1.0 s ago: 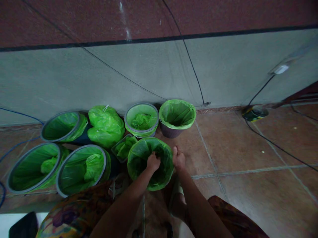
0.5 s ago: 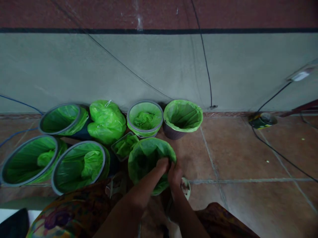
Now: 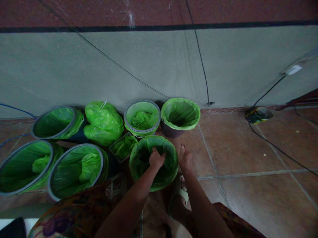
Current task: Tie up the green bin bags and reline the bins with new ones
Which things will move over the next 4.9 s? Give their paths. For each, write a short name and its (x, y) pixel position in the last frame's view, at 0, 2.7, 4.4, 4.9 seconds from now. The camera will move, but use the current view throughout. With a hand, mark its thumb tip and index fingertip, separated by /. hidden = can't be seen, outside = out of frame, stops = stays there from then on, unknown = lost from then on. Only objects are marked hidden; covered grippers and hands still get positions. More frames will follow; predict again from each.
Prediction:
left hand: (164, 154)/(155, 149) (149, 145)/(148, 143) (142, 140)/(141, 136) (126, 137)/(127, 135)
right hand: (183, 148)/(179, 147) (160, 144)/(160, 141) unknown

